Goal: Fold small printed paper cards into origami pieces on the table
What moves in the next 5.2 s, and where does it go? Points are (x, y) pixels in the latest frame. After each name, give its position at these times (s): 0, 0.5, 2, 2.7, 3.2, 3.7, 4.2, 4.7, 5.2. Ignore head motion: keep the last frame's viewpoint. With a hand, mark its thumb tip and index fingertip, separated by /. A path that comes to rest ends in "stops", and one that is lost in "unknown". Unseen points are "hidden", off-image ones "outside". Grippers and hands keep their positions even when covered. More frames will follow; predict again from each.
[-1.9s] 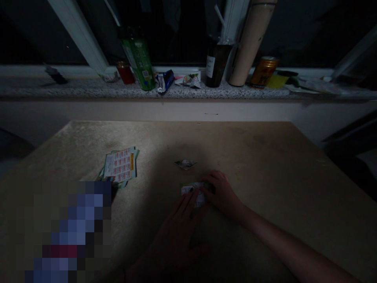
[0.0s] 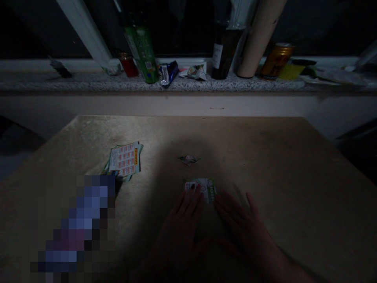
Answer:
green and white printed paper card: (200, 190) (200, 190) (200, 191) (201, 191) (202, 192) (201, 199) (201, 198) (201, 200) (203, 203)
left hand: (213, 238)/(207, 197) (212, 243)/(199, 201) (194, 240)/(188, 206) (181, 223)/(188, 196) (203, 228)/(205, 196) (202, 225)/(204, 194) (199, 215)/(206, 197) (200, 223)/(204, 197) (199, 225)/(204, 197)
right hand: (219, 234)/(214, 204) (221, 232)/(214, 203) (211, 231)/(201, 203) (212, 231)/(201, 203) (217, 221)/(205, 199) (219, 217)/(209, 201) (216, 219)/(205, 206) (215, 215)/(206, 209) (233, 207)/(227, 204)

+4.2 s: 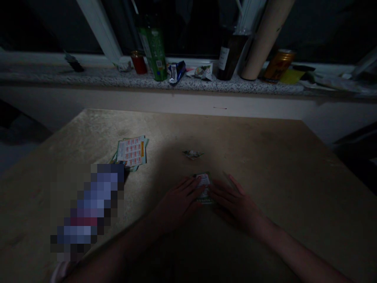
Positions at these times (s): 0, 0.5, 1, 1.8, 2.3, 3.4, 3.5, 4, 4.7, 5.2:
left hand: (201, 204)/(207, 188) (202, 210)/(206, 188) (201, 212)/(206, 188) (200, 205)/(207, 189) (196, 218)/(200, 188) (195, 217)/(197, 184) (195, 217)/(199, 186) (197, 216)/(202, 189) (200, 208)/(202, 185) (203, 211)/(205, 187)
right hand: (217, 208)/(207, 196) (216, 204)/(207, 198) (232, 196)/(227, 193) (217, 206)/(208, 196) (212, 213)/(207, 201) (210, 179)/(211, 183) (209, 179)/(211, 182) (208, 178)/(208, 176) stops

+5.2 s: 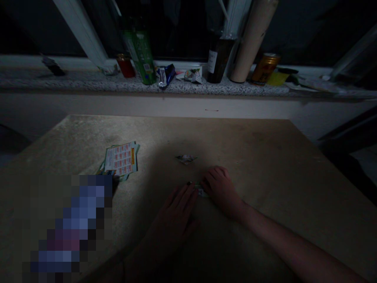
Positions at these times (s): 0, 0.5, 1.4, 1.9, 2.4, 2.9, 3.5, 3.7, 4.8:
left hand: (199, 219)/(200, 193) (199, 220)/(200, 192) (201, 222)/(201, 191) (202, 224)/(202, 191) (204, 225)/(201, 193) (199, 225)/(199, 191) (186, 207)/(194, 189) (185, 196)/(189, 188) (187, 196)/(192, 194)
right hand: (202, 180)/(203, 181) (202, 181)/(203, 182) (203, 180)/(202, 182) (202, 182)/(202, 181) (207, 223)/(197, 191) (207, 226)/(198, 191) (206, 231)/(195, 196) unknown

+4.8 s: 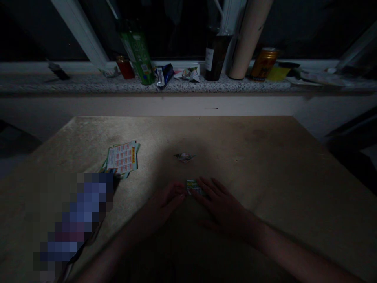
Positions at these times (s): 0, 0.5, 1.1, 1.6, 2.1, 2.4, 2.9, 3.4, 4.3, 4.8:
left hand: (184, 193)/(189, 191) (185, 212)/(190, 190) (191, 219)/(192, 188) (198, 233)/(196, 195) (198, 232)/(196, 194) (200, 236)/(196, 195) (195, 237)/(196, 195) (192, 234)/(194, 196) (188, 228)/(191, 193) (195, 224)/(195, 189)

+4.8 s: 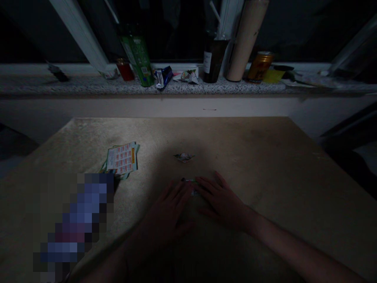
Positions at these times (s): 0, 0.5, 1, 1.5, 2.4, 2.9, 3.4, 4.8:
left hand: (195, 223)/(195, 189) (196, 225)/(197, 190) (200, 232)/(201, 192) (200, 233)/(201, 192) (197, 224)/(198, 194) (197, 224)/(199, 194) (198, 226)/(198, 194) (188, 197)/(192, 184)
right hand: (200, 211)/(192, 186) (203, 200)/(196, 184) (203, 203)/(198, 186) (209, 206)/(204, 194) (206, 209)/(202, 194) (203, 212)/(197, 196) (205, 208)/(201, 196) (206, 209)/(195, 193)

